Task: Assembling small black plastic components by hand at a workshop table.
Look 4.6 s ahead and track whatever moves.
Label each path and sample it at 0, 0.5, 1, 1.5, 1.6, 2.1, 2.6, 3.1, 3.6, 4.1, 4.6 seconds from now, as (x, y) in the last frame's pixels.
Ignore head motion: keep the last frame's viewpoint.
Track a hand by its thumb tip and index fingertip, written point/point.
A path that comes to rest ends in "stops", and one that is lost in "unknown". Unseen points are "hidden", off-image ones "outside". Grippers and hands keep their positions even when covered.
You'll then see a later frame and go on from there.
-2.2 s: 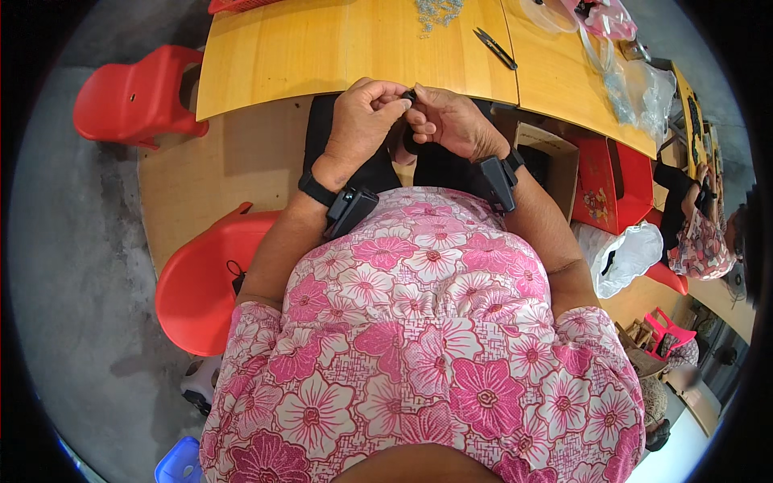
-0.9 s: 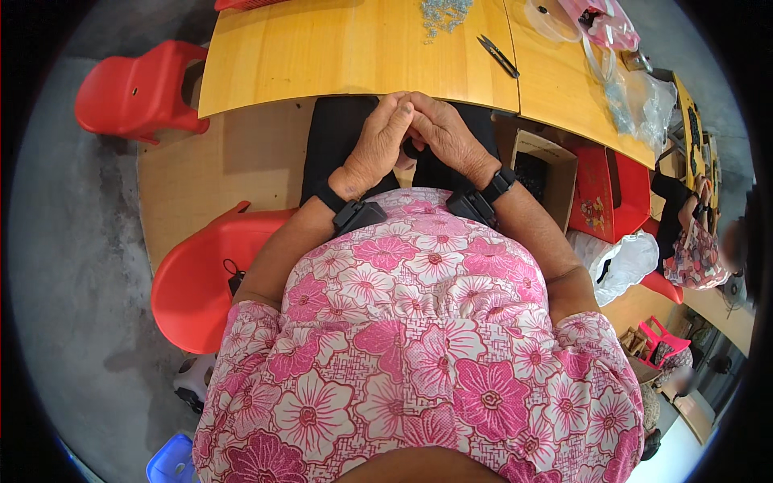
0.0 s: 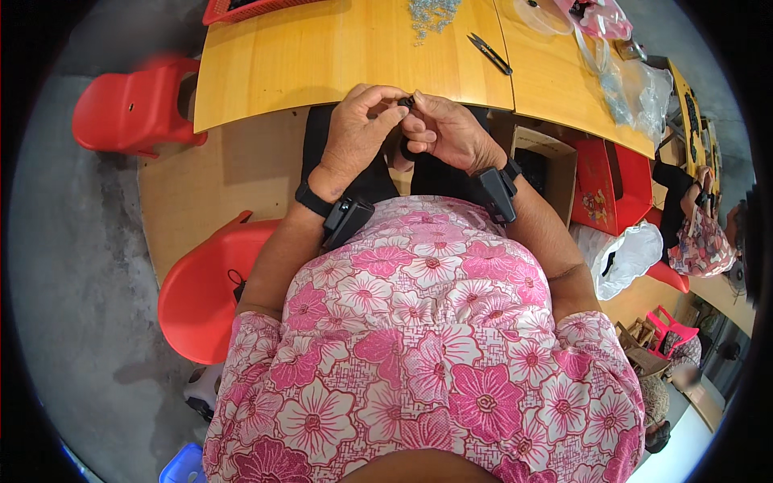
left hand: (402, 111)/(401, 99) (401, 116)/(397, 107) (402, 122)/(401, 111) (401, 121)/(402, 108) (401, 124)/(405, 105) (406, 114)/(411, 117) (403, 112)/(407, 115) stops
right hand: (420, 92)/(410, 113) (417, 95)/(407, 121) (419, 106)/(404, 122) (417, 106)/(401, 123) (413, 108)/(399, 123) (404, 117)/(398, 120) (405, 112)/(398, 125) (421, 98)/(411, 119) (417, 99)/(407, 114) (414, 99)/(401, 106) (413, 99)/(403, 99)

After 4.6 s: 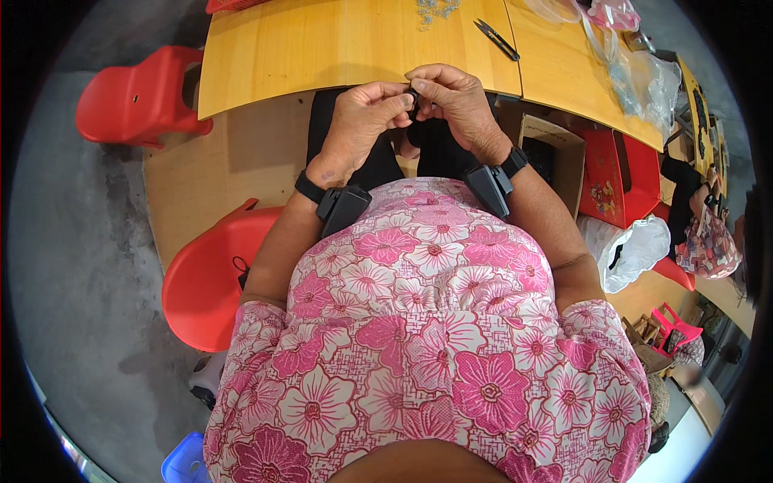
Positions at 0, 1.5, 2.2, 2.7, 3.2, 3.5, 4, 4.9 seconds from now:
left hand: (405, 97)/(409, 95) (414, 94)/(411, 73) (417, 97)/(413, 81) (411, 94)/(415, 92) (413, 97)/(414, 89) (412, 97)/(413, 92) (408, 95)/(411, 92) (408, 106)/(409, 99)
right hand: (417, 83)/(408, 83) (413, 99)/(412, 77) (416, 99)/(415, 75) (421, 95)/(413, 82) (424, 91)/(415, 79) (426, 88)/(414, 81) (423, 96)/(413, 80) (418, 94)/(406, 91)

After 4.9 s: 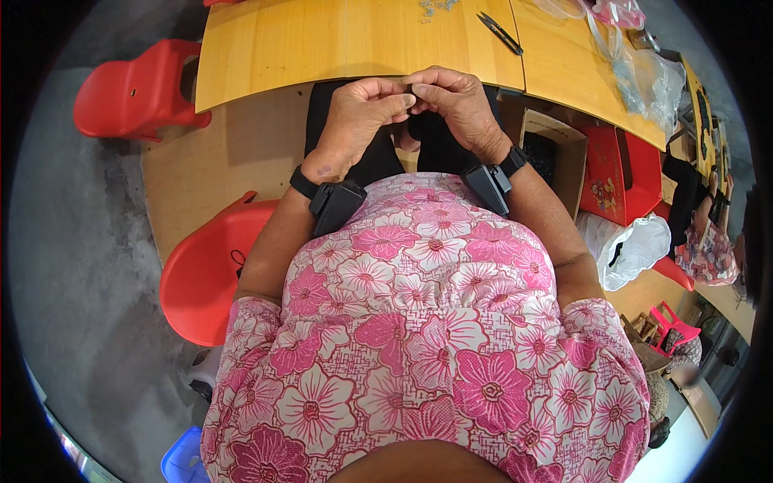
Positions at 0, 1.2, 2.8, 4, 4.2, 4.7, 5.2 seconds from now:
small black plastic assembly: (408, 89) (402, 86) (411, 84) (410, 82) (409, 84) (410, 82) (534, 12)
left hand: (407, 99)/(408, 92) (397, 88)/(402, 91) (401, 87)/(408, 86) (418, 94)/(416, 74) (430, 102)/(418, 70) (428, 93)/(419, 74) (391, 95)/(396, 72)
right hand: (417, 87)/(405, 84) (401, 103)/(400, 80) (407, 97)/(409, 75) (407, 95)/(409, 71) (409, 98)/(408, 73) (408, 92)/(405, 74) (526, 20)/(524, 15)

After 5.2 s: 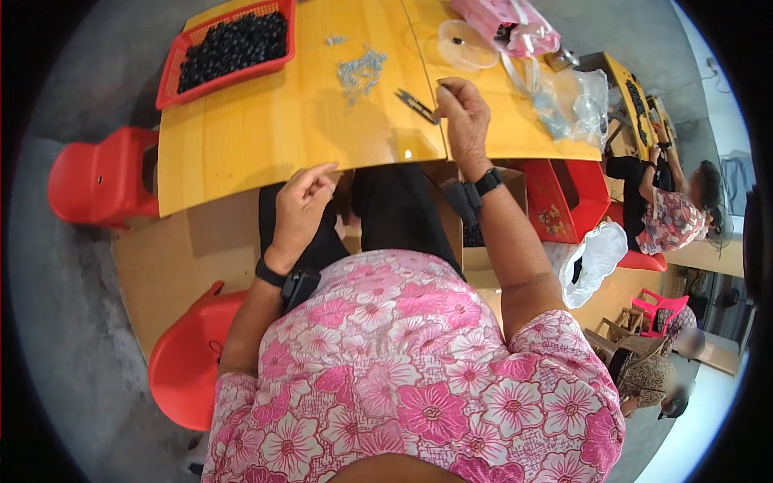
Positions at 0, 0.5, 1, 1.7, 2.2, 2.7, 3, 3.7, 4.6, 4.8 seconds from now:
small black plastic assembly: (442, 83) (457, 37) (457, 37) (457, 37) hidden hidden hidden hidden hidden hidden
black thread snips: (418, 107) (418, 107) (413, 102) (450, 107) stops
clear round plastic bowl: (466, 46) (466, 46) (466, 46) (466, 46) (461, 47) (461, 43) (462, 40) (452, 53) (462, 61) (462, 61)
left hand: (328, 190)/(330, 167) (315, 193)/(318, 178) stops
right hand: (439, 90)/(438, 84) (478, 35)/(485, 35) (416, 118)/(420, 102) (456, 91)/(462, 83) (463, 80)/(462, 64) (452, 73)/(449, 63) (448, 71)/(454, 62) (442, 74)/(455, 70) (289, 49)/(280, 48) (288, 43)/(281, 39)

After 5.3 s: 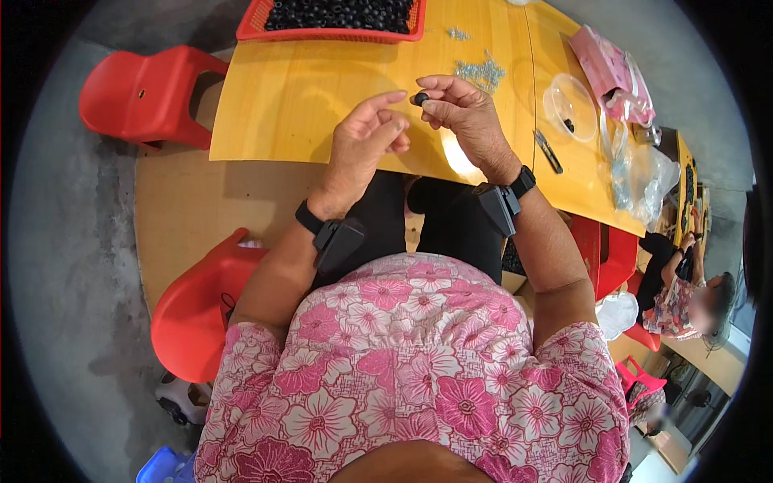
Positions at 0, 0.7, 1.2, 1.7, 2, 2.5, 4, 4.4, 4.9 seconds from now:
small round black plastic piece: (419, 99) (424, 132) (432, 133) (424, 147) (412, 146) (410, 144) (390, 119) (388, 131) (388, 134)
left hand: (400, 124)/(403, 102) (423, 136)/(424, 115) (422, 134)/(429, 116) (418, 146)/(421, 140) (410, 147)/(410, 142) (407, 145)/(408, 138) (387, 126)/(387, 114) (387, 137)/(386, 125) (388, 140)/(386, 129)
right hand: (426, 106)/(419, 88) (428, 143)/(423, 120) (427, 148)/(430, 126) (427, 159)/(431, 148) (462, 142)/(463, 136) (457, 127)/(458, 122) (460, 138)/(458, 137) (419, 246)/(420, 235) (414, 243)/(416, 238)

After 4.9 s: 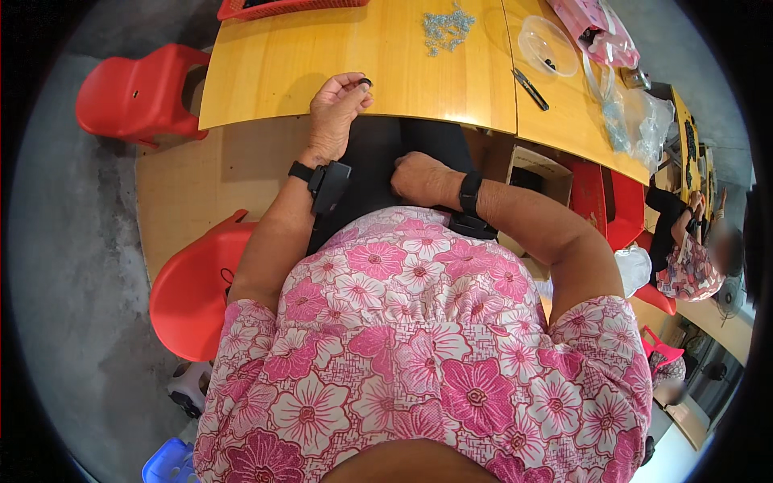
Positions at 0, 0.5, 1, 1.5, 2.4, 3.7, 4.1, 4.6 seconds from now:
small round black plastic piece: (365, 82) (392, 83) (398, 82) (400, 79) (374, 73) (372, 70) (372, 75) (394, 114)
small black plastic ring: hidden hidden hidden hidden hidden hidden outside (430, 104)
left hand: (364, 87)/(363, 79) (387, 89)/(389, 78) (396, 89)/(397, 78) (394, 85)/(395, 69) (370, 78)/(372, 60) (371, 76)/(371, 58) (369, 79)/(369, 61) (388, 121)/(387, 98)
right hand: (406, 194)/(408, 189) (423, 84)/(412, 80) (411, 84)/(405, 79) (408, 87)/(403, 76) outside outside outside (438, 106)/(430, 98)

